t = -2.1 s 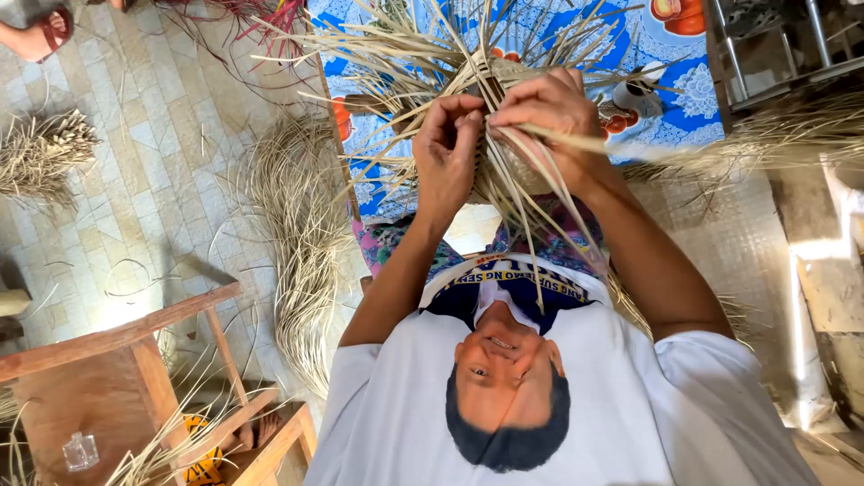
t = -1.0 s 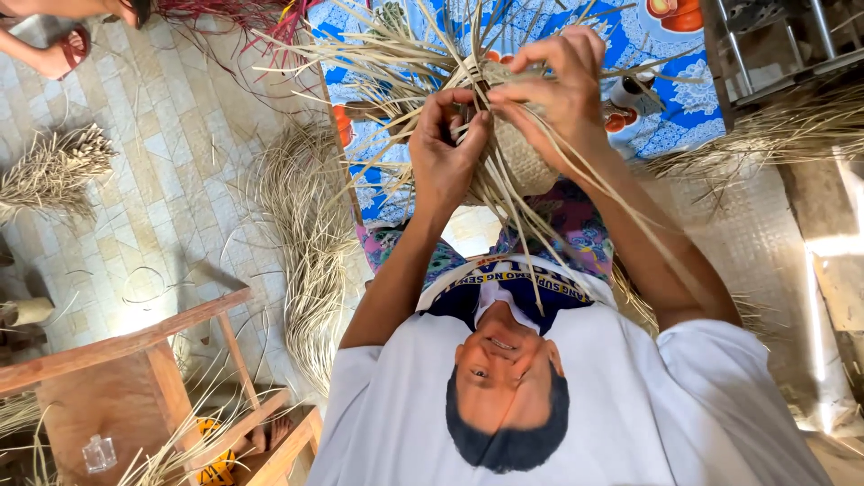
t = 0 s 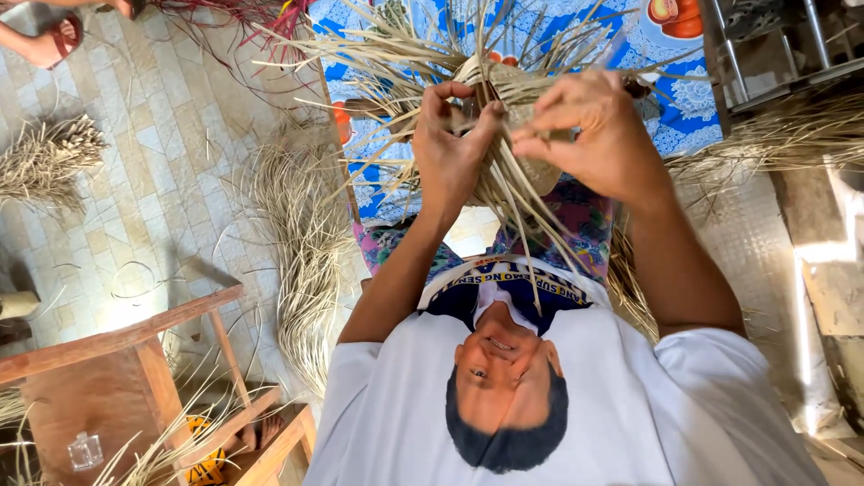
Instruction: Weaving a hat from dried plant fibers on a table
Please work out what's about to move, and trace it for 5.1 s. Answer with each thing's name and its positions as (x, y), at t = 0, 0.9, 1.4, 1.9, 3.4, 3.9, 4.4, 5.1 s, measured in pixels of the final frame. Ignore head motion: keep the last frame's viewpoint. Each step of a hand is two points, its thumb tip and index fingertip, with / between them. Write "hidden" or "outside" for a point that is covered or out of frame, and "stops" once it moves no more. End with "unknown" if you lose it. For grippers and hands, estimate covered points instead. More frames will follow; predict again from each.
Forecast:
left hand: (497, 108)/(471, 99) (492, 109)/(467, 101) (494, 109)/(467, 99) (502, 112)/(473, 100) (473, 145)/(463, 119) (472, 115)/(474, 98) (474, 115)/(479, 106) (481, 112)/(468, 90)
right hand: (517, 153)/(519, 137) (465, 43)/(477, 52) (553, 194)/(555, 214) (553, 100)/(537, 100) (491, 156)/(491, 95) (542, 131)/(544, 72) (490, 114)/(488, 109) (500, 131)/(499, 120)

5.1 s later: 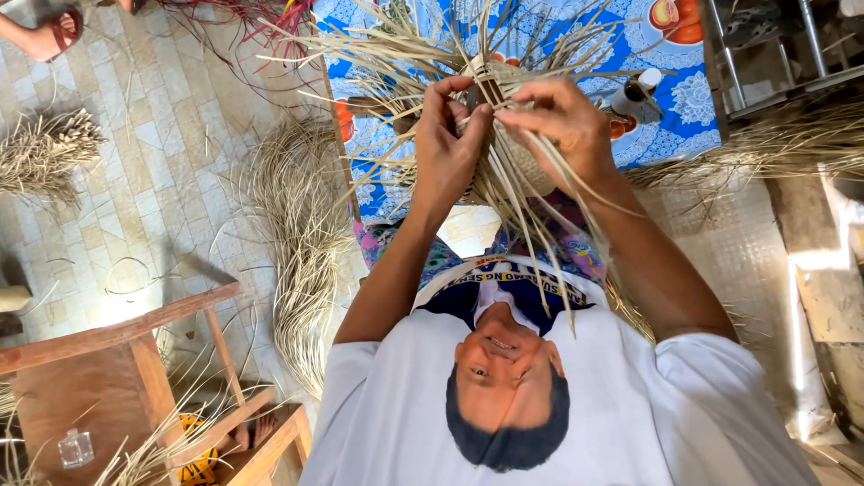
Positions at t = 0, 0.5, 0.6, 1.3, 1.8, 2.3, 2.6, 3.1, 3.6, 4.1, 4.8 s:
left hand: (484, 106)/(471, 83) (486, 104)/(487, 105) (486, 106)/(488, 102) (490, 111)/(486, 88) (496, 99)/(494, 100) (493, 101)/(473, 81) (492, 99)/(471, 81) (486, 151)/(474, 155) (477, 105)/(479, 94) (476, 103)/(480, 98) (467, 103)/(478, 91)
right hand: (503, 125)/(502, 114) (494, 95)/(503, 99) (500, 126)/(501, 112) (486, 86)/(479, 73) (509, 144)/(507, 128) (498, 33)/(500, 36) (528, 98)/(529, 81) (415, 45)/(435, 69) (546, 71)/(543, 60) (492, 124)/(492, 91) (484, 86)/(488, 81)

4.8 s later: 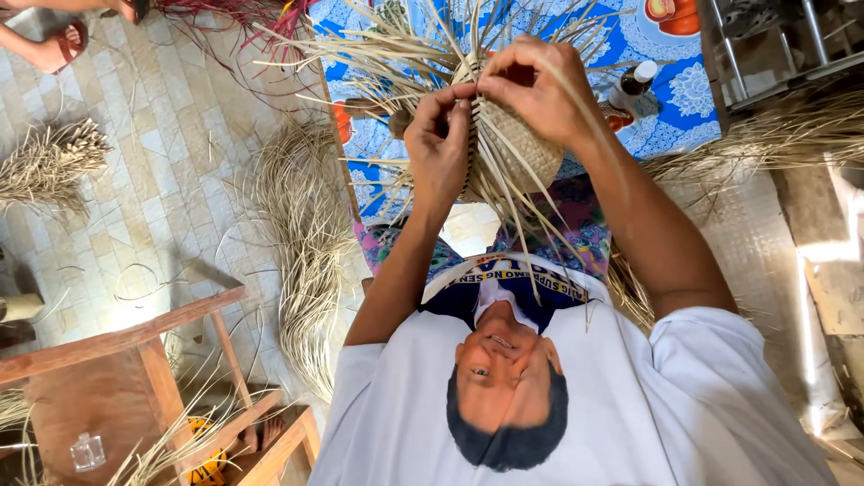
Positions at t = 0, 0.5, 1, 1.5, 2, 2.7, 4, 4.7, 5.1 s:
left hand: (461, 102)/(472, 90) (473, 98)/(474, 98) (477, 97)/(474, 80) (480, 93)/(467, 81) (481, 93)/(468, 81) (484, 85)/(461, 81) (465, 102)/(462, 93) (456, 95)/(471, 87) (467, 88)/(462, 81)
right hand: (478, 85)/(482, 80) (496, 122)/(490, 113) (463, 71)/(465, 44) (497, 100)/(492, 92) (500, 58)/(477, 51) (530, 74)/(527, 58) (465, 92)/(455, 96) (471, 83)/(485, 78) (492, 120)/(485, 101)

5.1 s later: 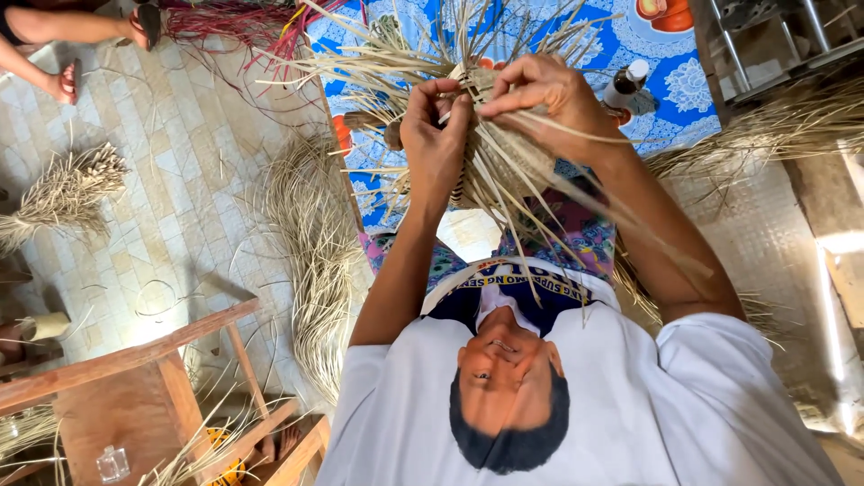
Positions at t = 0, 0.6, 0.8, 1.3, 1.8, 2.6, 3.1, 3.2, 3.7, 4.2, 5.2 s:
left hand: (462, 96)/(457, 89) (465, 101)/(465, 88) (465, 94)/(462, 87) (471, 96)/(458, 86) (466, 100)/(447, 90) (458, 91)/(458, 83) (453, 91)/(462, 85) (457, 88)/(459, 81) (468, 90)/(459, 78) (468, 93)/(451, 98) (485, 85)/(458, 82)
right hand: (489, 126)/(481, 108) (467, 78)/(470, 68) (493, 123)/(491, 107) (463, 69)/(472, 63) (448, 95)/(425, 86) (502, 102)/(490, 86) (461, 81)/(461, 74) (473, 91)/(471, 84) (454, 64)/(462, 58) (497, 127)/(492, 112) (486, 92)/(468, 82)

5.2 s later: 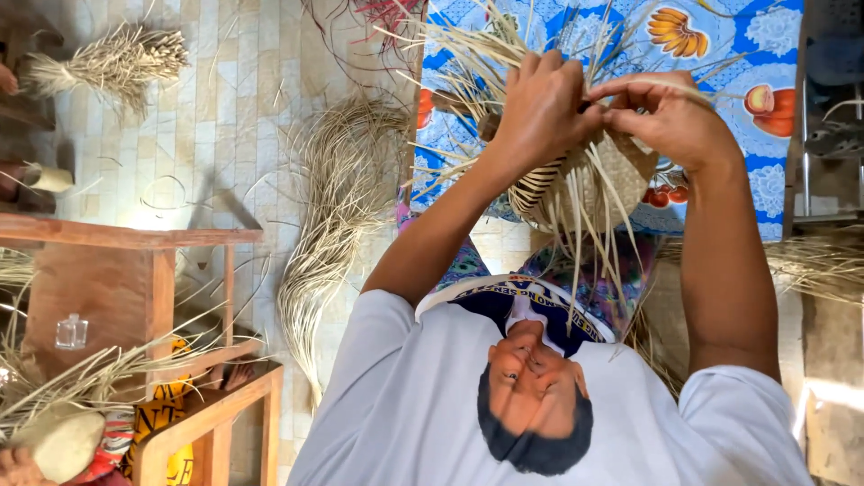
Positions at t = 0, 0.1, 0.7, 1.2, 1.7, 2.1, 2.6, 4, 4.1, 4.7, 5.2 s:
partly woven straw hat with loose fiber ends: (578, 151) (578, 151) (570, 158) (579, 158) (575, 156) (572, 157) (579, 154) (584, 151) (584, 152) (584, 153) (601, 149)
left hand: (598, 110)/(573, 98) (601, 113)/(576, 95) (590, 84)/(573, 42) (522, 151)/(508, 174) (586, 94)/(574, 103) (591, 90)/(581, 106) (573, 101)/(582, 94) (591, 125)/(557, 116) (589, 126)/(560, 106) (580, 97)/(581, 46) (537, 75)/(520, 58)
right hand: (598, 116)/(585, 100) (603, 115)/(593, 104) (560, 67)/(552, 80) (623, 99)/(615, 87) (607, 116)/(600, 105) (612, 124)/(602, 107) (600, 121)/(604, 91) (591, 106)/(581, 95) (590, 106)/(579, 94) (602, 72)/(603, 88) (640, 56)/(605, 3)

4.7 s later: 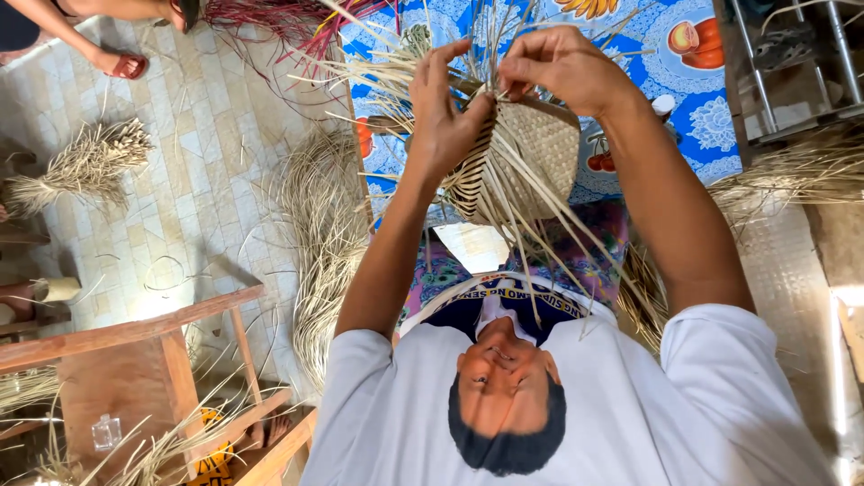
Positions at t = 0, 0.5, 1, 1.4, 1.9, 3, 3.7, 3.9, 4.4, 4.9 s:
left hand: (486, 97)/(471, 48) (433, 90)/(419, 75) (390, 141)/(392, 169) (379, 106)/(411, 97) (480, 82)/(478, 111) (475, 98)/(456, 135) stops
right hand: (497, 68)/(504, 83) (476, 75)/(431, 32) (515, 107)/(488, 96) (515, 111)/(484, 97) (515, 107)/(487, 94) (510, 90)/(496, 67) (481, 42)/(500, 69) (494, 64)/(526, 65) (532, 63)/(551, 19) (495, 124)/(491, 113)

